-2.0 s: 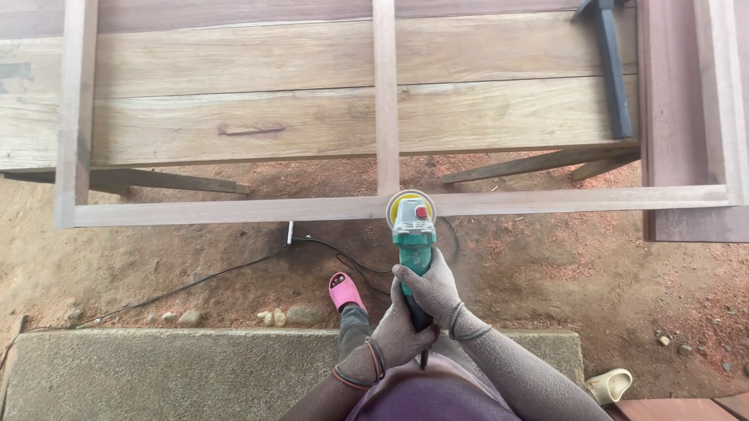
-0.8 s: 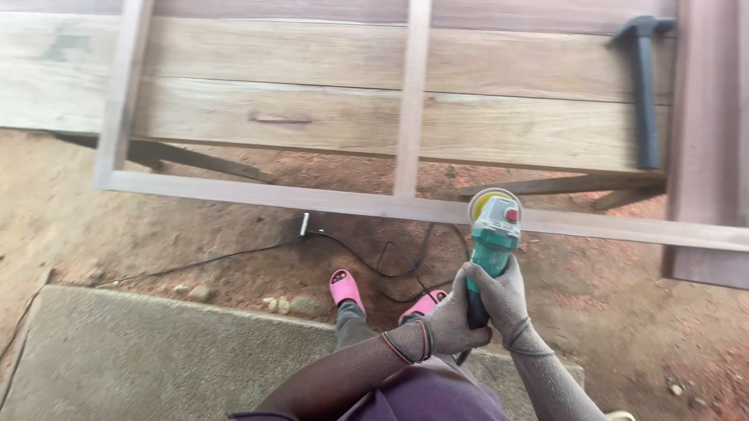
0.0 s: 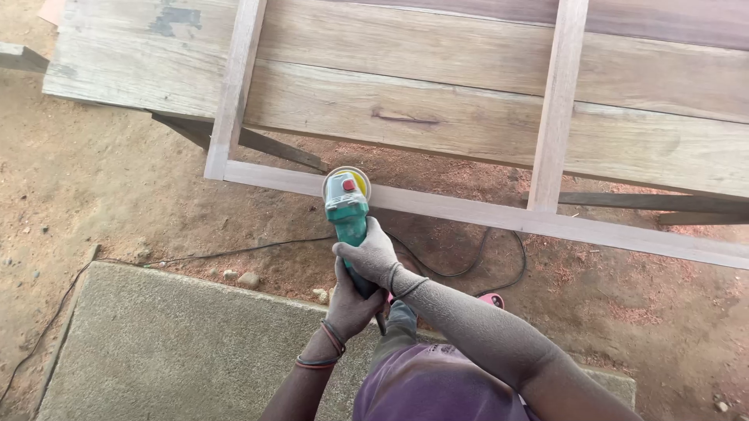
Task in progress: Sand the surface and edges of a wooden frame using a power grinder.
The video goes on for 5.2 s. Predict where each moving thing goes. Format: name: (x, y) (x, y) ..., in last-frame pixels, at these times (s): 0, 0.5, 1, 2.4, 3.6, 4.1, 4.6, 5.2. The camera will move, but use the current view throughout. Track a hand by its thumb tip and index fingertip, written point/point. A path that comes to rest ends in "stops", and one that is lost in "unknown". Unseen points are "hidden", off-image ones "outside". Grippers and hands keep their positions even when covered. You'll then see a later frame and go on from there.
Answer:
teal angle grinder: (349, 219) (391, 226) (411, 227) (494, 247) (679, 285) (590, 258) (537, 245) (645, 279)
left hand: (384, 289)/(341, 249) (417, 301)/(371, 255) (433, 307)/(395, 255) (512, 329)/(466, 270) (671, 370)/(639, 290) (600, 342)/(568, 280) (554, 329)/(519, 270) (664, 368)/(616, 299)
right hand: (337, 248)/(358, 229) (376, 253)/(394, 236) (397, 253)/(417, 235) (479, 270)/(493, 254) (650, 300)/(653, 290) (568, 277)/(581, 266) (521, 270)/(535, 254) (627, 301)/(636, 287)

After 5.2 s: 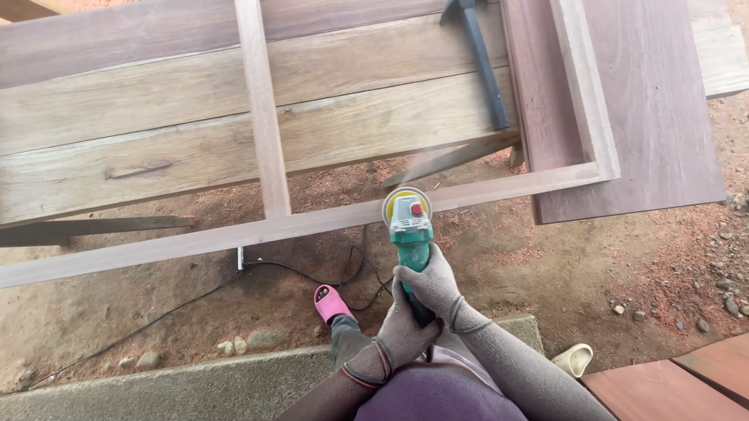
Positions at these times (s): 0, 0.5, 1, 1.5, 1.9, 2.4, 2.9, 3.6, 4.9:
teal angle grinder: (412, 243) (481, 230) (462, 223) (342, 239) (384, 238) (468, 228) (548, 219) (446, 229) (422, 233)
left hand: (441, 320)/(398, 270) (504, 311)/(462, 257) (490, 300)/(447, 251) (391, 304)/(340, 270) (426, 311)/(374, 270) (499, 307)/(448, 255) (559, 298)/(523, 244) (468, 305)/(422, 256) (461, 307)/(404, 263)
right hand: (398, 270)/(416, 250) (467, 253)/(478, 240) (450, 248)/(462, 231) (337, 272)/(353, 246) (375, 268)/(388, 249) (457, 254)/(462, 239) (533, 239)/(534, 230) (433, 255)/(441, 238) (412, 261)/(424, 241)

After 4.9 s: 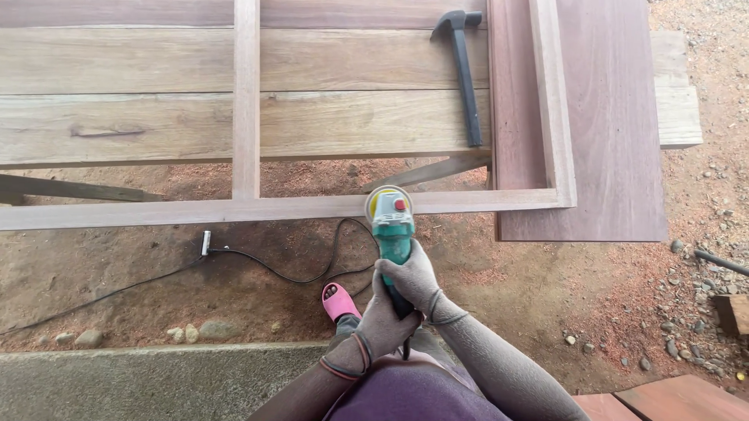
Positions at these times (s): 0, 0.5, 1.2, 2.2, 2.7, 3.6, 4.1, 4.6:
teal angle grinder: (393, 237) (464, 238) (459, 237) (402, 245) (467, 246) (326, 242) (363, 248) (376, 244)
left hand: (421, 314)/(372, 264) (480, 316)/(439, 261) (472, 318)/(430, 259) (428, 323)/(380, 273) (481, 327)/(449, 270) (363, 312)/(312, 275) (393, 324)/(348, 275) (400, 324)/(358, 272)
right hand: (380, 263)/(395, 246) (449, 259)/(458, 248) (442, 259)/(453, 246) (388, 271)/(403, 254) (450, 268)/(460, 257) (315, 273)/(334, 252) (350, 277)/(365, 258) (363, 271)/(381, 252)

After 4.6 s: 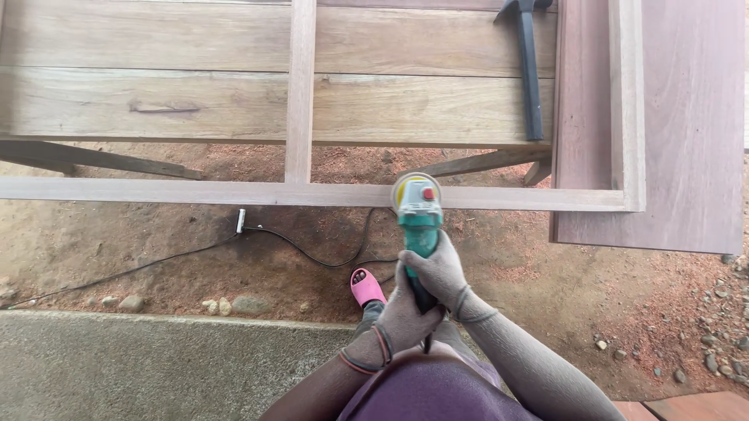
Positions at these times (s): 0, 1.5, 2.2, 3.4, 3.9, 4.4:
teal angle grinder: (420, 227) (467, 232) (569, 230) (445, 221) (516, 221) (579, 228)
left hand: (441, 309)/(399, 255) (488, 312)/(443, 256) (577, 312)/(537, 248) (470, 297)/(425, 246) (535, 301)/(491, 244) (590, 309)/(554, 246)
right hand: (405, 253)/(423, 236) (451, 256)/(467, 241) (547, 251)/(557, 240) (432, 247)/(448, 231) (500, 243)/(511, 231) (558, 248)/(567, 237)

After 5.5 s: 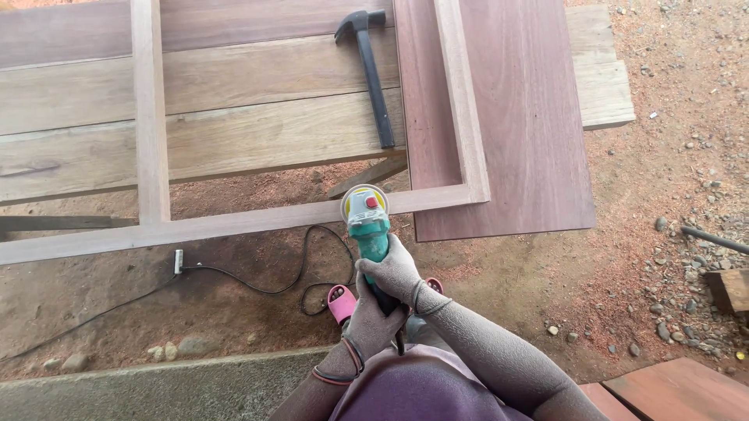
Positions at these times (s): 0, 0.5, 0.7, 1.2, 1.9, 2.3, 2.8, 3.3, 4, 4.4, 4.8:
teal angle grinder: (371, 235) (437, 225) (464, 225) (401, 228) (409, 227) (462, 226) (359, 240) (289, 254) (359, 250) (401, 249) (436, 242)
left hand: (405, 307)/(361, 264) (458, 301)/(417, 252) (479, 303)/(438, 247) (425, 302)/(384, 257) (434, 301)/(390, 252) (469, 302)/(437, 247) (393, 310)/(348, 268) (334, 319)/(286, 288) (394, 323)/(345, 280) (432, 323)/(385, 275) (460, 319)/(416, 269)
right hand: (359, 264)/(376, 244) (422, 249)/(437, 236) (447, 246)/(459, 236) (387, 252)/(403, 237) (393, 250)/(407, 237) (445, 244)/(455, 236) (348, 265)/(366, 246) (279, 286)/(302, 261) (347, 279)/(365, 257) (388, 275)/(403, 256) (421, 268)/(435, 251)

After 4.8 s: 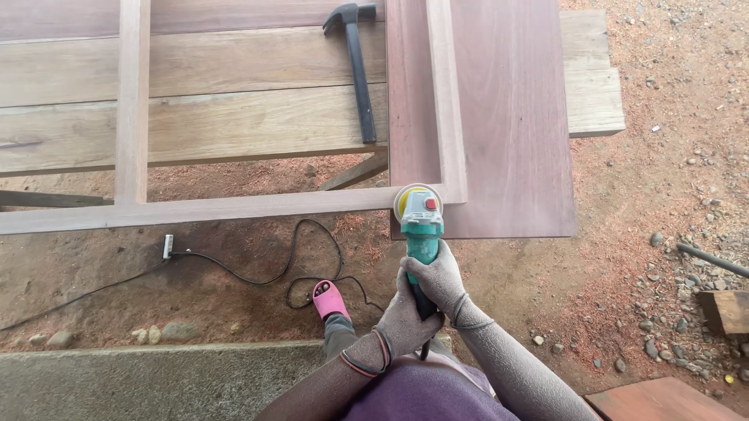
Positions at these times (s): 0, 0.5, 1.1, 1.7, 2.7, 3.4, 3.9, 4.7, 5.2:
teal angle grinder: (423, 237) (464, 237) (409, 244) (315, 244) (212, 248) (317, 242) (406, 234) (404, 220) (412, 217)
left hand: (439, 316)/(400, 262) (468, 318)/(439, 260) (410, 324)/(381, 263) (330, 321)/(293, 269) (247, 316)/(210, 279) (346, 317)/(316, 276) (414, 311)/(380, 256) (410, 296)/(388, 246) (417, 295)/(390, 244)
right hand: (405, 262)/(421, 246) (446, 257)/(457, 248) (388, 264)/(402, 252) (297, 268)/(317, 249) (196, 278)/(230, 254) (301, 271)/(325, 250) (387, 255)/(409, 243) (383, 242)/(405, 229) (392, 239)/(413, 227)

